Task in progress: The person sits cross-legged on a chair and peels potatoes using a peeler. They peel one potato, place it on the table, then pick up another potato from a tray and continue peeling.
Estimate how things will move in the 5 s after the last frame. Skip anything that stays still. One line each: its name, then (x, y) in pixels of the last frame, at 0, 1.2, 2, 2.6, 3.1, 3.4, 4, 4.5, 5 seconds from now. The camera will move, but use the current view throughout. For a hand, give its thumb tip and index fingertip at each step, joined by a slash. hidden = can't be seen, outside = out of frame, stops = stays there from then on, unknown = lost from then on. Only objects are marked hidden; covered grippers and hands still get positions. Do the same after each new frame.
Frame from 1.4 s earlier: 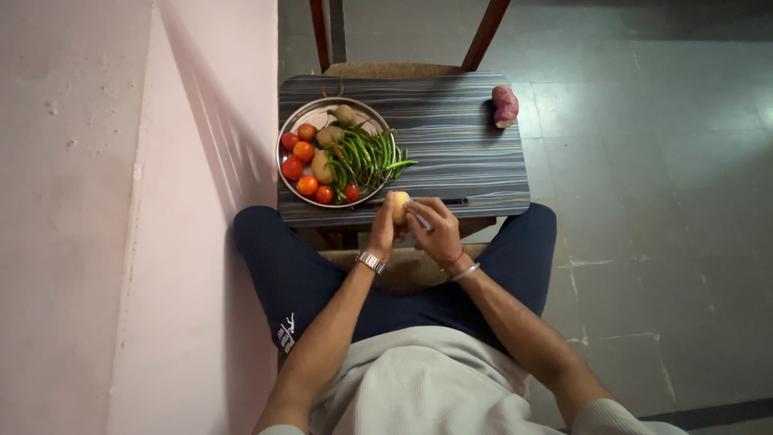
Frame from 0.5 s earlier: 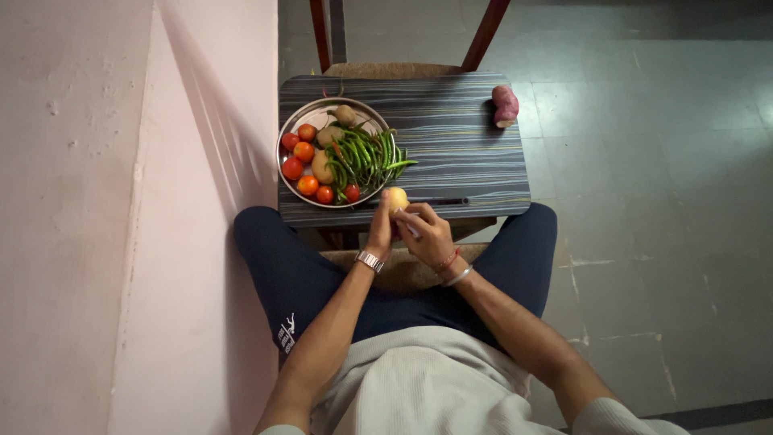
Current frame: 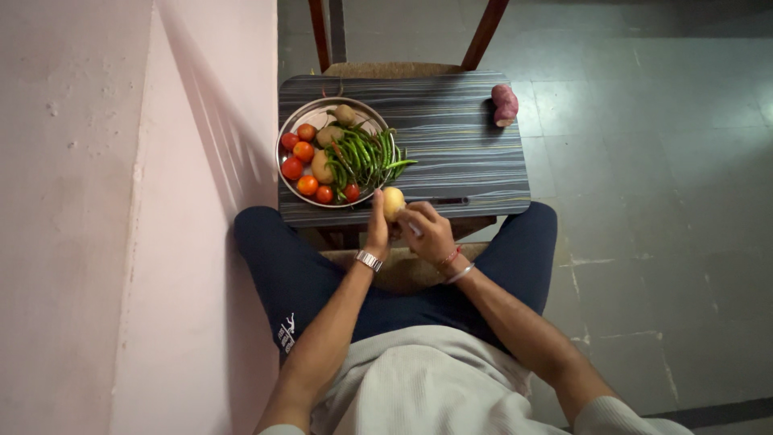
yellow potato: (393, 203) (388, 205) (400, 216) (395, 213) (396, 208) (398, 212) (402, 220) (406, 217) (406, 215)
pale purple peeler: (413, 227) (413, 228) (429, 218) (412, 229) (402, 239) (420, 221) (419, 219) (434, 208) (435, 201)
left hand: (374, 193)/(399, 208) (369, 190)/(399, 209) (390, 195)/(408, 221) (382, 198)/(399, 196) (381, 192)/(398, 195) (385, 198)/(403, 199) (398, 199)/(413, 205) (421, 221)/(421, 208) (400, 199)/(412, 200)
right hand: (401, 220)/(399, 212) (402, 224)/(401, 217) (419, 208)/(419, 203) (401, 223)/(401, 217) (390, 235)/(388, 226) (406, 211)/(407, 205) (406, 211)/(407, 204) (422, 202)/(423, 200) (429, 200)/(429, 184)

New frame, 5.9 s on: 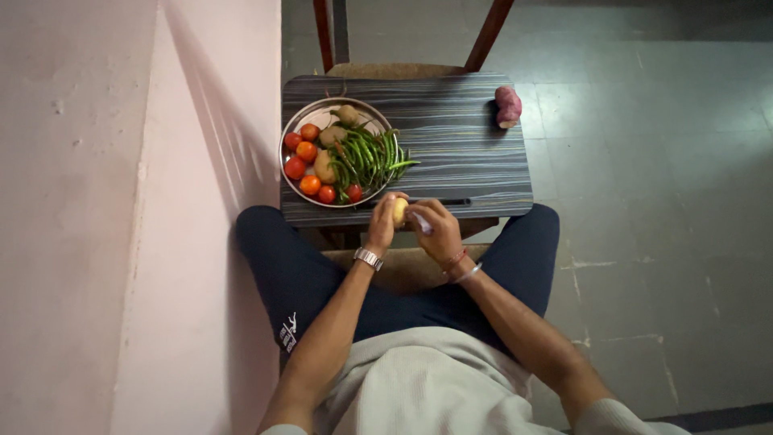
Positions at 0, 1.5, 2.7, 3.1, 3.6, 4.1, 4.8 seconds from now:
pale purple peeler: (420, 222) (411, 233) (425, 216) (413, 230) (407, 236) (410, 229) (414, 225)
left hand: (390, 195)/(406, 199) (392, 195)/(410, 203) (399, 196)/(410, 200) (383, 195)/(401, 196) (386, 203)/(393, 204) (382, 199)/(389, 201) (385, 198)/(391, 198)
right hand: (409, 216)/(409, 207) (400, 229)/(399, 220) (414, 209)/(414, 201) (401, 224)/(400, 213) (392, 233)/(393, 223) (400, 223)/(398, 213) (403, 221)/(401, 210)

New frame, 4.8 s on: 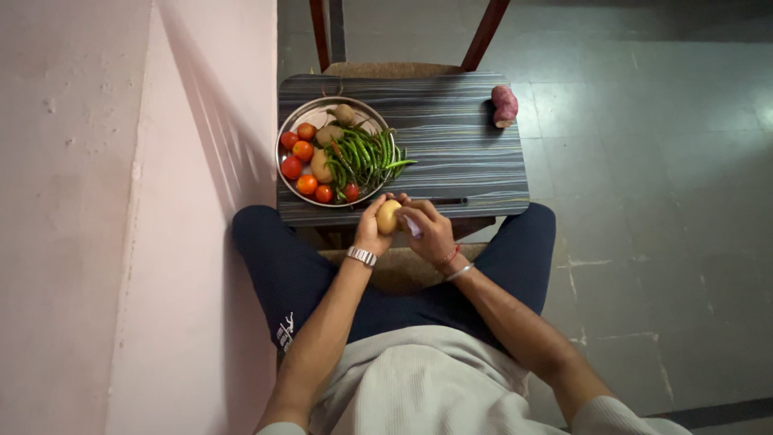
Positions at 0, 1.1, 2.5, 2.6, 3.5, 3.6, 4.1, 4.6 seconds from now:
yellow potato: (388, 217) (399, 210) (396, 210) (399, 211) (469, 107) (471, 105) (476, 103) (478, 99)
left hand: (383, 197)/(389, 198) (389, 195)/(407, 204) (380, 194)/(397, 199) (382, 194)/(395, 199) (379, 186)/(396, 183) stops
right hand: (402, 220)/(400, 210) (397, 228)/(397, 212) (390, 237)/(404, 186) (391, 234)/(406, 186) (470, 122)/(469, 90) (474, 120)/(472, 91) (480, 121)/(478, 86) (473, 122)/(476, 79)

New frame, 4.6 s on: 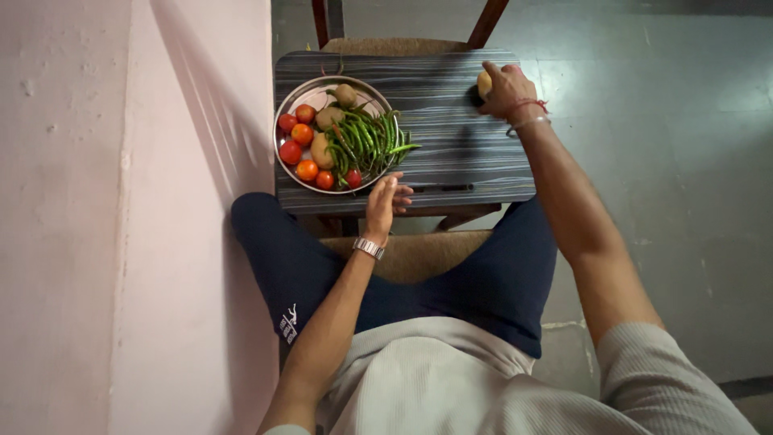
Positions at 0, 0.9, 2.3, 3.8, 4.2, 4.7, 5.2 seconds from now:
yellow potato: (486, 85) (498, 95) stops
pale purple peeler: hidden (470, 202) (468, 205) (432, 207) (439, 202) (429, 214) (434, 209)
small brown potato: (345, 94) hidden (356, 93) (412, 198) stops
left hand: (391, 179)/(402, 175) (364, 108)/(356, 94) (371, 102)/(351, 79) (405, 187)/(417, 187) (410, 186)/(420, 191) stops
right hand: (479, 108)/(484, 62) (449, 204)/(456, 201) (449, 204)/(456, 204) (421, 205)/(423, 193) (429, 198)/(431, 189) (419, 213)/(419, 197) (425, 207)/(425, 195)

